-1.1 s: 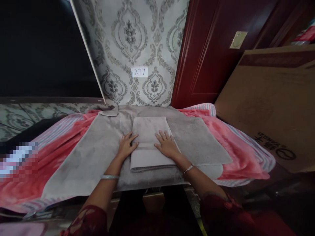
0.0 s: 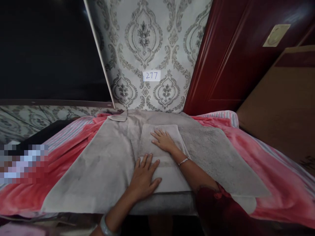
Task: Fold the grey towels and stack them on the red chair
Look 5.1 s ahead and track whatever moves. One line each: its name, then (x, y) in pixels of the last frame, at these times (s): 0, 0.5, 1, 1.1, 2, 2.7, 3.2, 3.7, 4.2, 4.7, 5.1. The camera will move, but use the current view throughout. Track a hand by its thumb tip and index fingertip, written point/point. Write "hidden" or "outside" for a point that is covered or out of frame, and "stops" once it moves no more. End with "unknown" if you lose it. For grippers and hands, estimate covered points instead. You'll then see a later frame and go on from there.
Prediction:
left hand: (159, 181)/(159, 163) (155, 137)/(154, 130) (156, 138)/(154, 131) (156, 138)/(154, 131) (160, 158)/(158, 145) (161, 170)/(161, 157) (151, 187)/(156, 175) (150, 190)/(157, 177) (149, 190)/(156, 177) (150, 188)/(157, 177) (150, 187)/(156, 176)
right hand: (152, 142)/(151, 134) (158, 135)/(159, 129) (170, 132)/(172, 127) (170, 132)/(172, 127) (175, 148)/(176, 139) (167, 165)/(168, 153) (149, 151)/(146, 143) (144, 137)/(143, 131) (145, 132)/(145, 127) (155, 155)/(151, 145) (169, 138)/(170, 132)

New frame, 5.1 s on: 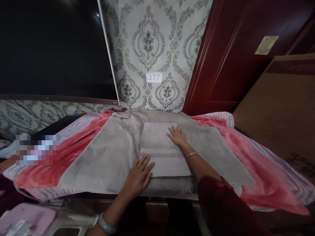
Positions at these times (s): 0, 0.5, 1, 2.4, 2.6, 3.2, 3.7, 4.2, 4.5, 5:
left hand: (149, 173)/(155, 164) (150, 173)/(154, 164) (168, 146)/(172, 141) (167, 141)/(172, 138) (161, 143)/(166, 138) (163, 129)/(166, 126) (164, 131)/(166, 127) (152, 135)/(155, 130) (153, 127)/(155, 125) (146, 126)/(146, 124)
right hand: (168, 133)/(169, 128) (164, 159)/(160, 148) (167, 161)/(163, 152) (161, 162)/(156, 154) (149, 170)/(143, 158) (149, 170)/(144, 157) (150, 169)/(144, 159) (139, 173)/(132, 164) (139, 171)/(133, 162) (137, 181)/(135, 162)

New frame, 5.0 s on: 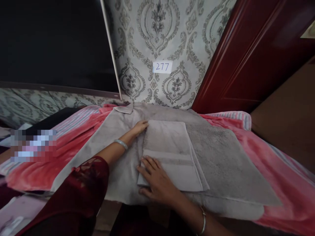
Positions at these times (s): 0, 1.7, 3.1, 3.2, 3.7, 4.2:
grey towel with a woven band: (182, 153) (150, 155) (154, 151) (154, 151) (154, 151) (159, 153)
left hand: (150, 123)/(150, 121) (122, 134)/(121, 130) (155, 137)/(156, 129) (155, 137)/(156, 129) (156, 137)/(157, 129) (158, 137)/(158, 129)
right hand: (138, 190)/(137, 167) (102, 194)/(103, 174) (177, 137)/(177, 128) (174, 136)/(174, 128) (196, 130)/(196, 125) (215, 146)/(214, 139)

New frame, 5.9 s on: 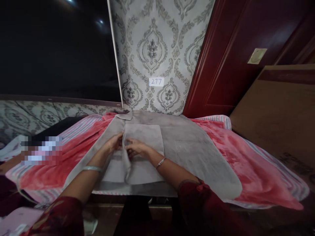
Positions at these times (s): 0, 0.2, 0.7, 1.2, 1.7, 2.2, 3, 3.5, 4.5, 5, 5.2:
left hand: (132, 133)/(130, 132) (131, 136)/(130, 136) (132, 128)/(129, 126) unknown
right hand: (120, 147)/(120, 141) (137, 147)/(136, 141) (157, 144)/(155, 141) (156, 151)/(151, 147) (155, 154)/(151, 150) (148, 162)/(145, 154) (146, 159)/(140, 152) (146, 141)/(145, 135) (134, 133)/(131, 128) (129, 131)/(126, 128) (132, 129)/(130, 125)

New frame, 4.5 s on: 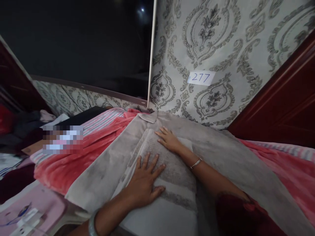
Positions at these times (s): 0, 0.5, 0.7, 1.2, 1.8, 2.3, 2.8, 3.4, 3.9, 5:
grey towel with a woven band: (162, 177) (162, 177) (162, 177) (162, 177) (162, 177) (162, 177) (162, 177) (162, 177) (162, 177) (198, 151)
left hand: (162, 190)/(166, 166) (162, 188)/(165, 165) (162, 186)/(165, 165) (162, 153)/(161, 141) (161, 146)/(159, 136) outside/(196, 198) outside/(202, 218) (160, 201)/(160, 178) (115, 187)/(127, 172) (140, 99)/(141, 101)
right hand: (156, 140)/(153, 132) (150, 136)/(147, 130) (154, 135)/(152, 127) (174, 147)/(178, 139) (177, 148)/(178, 139) (179, 153)/(177, 143) (178, 154)/(178, 144) (193, 201)/(186, 181) (198, 220)/(191, 195) outside/(301, 154)

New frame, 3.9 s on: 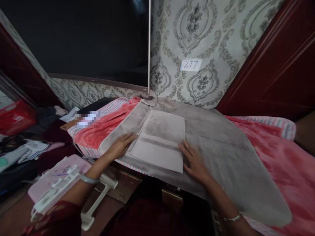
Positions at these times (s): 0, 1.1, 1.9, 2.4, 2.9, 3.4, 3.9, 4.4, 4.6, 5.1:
grey towel with a woven band: (160, 138) (177, 102) (168, 140) (169, 139) (172, 138) stops
left hand: (129, 143)/(137, 136) (143, 72)/(144, 77) (161, 118)/(158, 117) (159, 119)/(157, 113) (179, 160)/(179, 145) (178, 158)/(176, 144) (153, 149)/(153, 139) (168, 138)/(169, 129) stops
right hand: (185, 161)/(179, 144) (225, 95)/(215, 92) (189, 126)/(190, 125) (193, 129)/(192, 125) (173, 131)/(171, 123) (173, 131)/(171, 124) (175, 129)/(174, 123) (175, 137)/(175, 129) (174, 137)/(175, 128) (172, 170)/(168, 155)

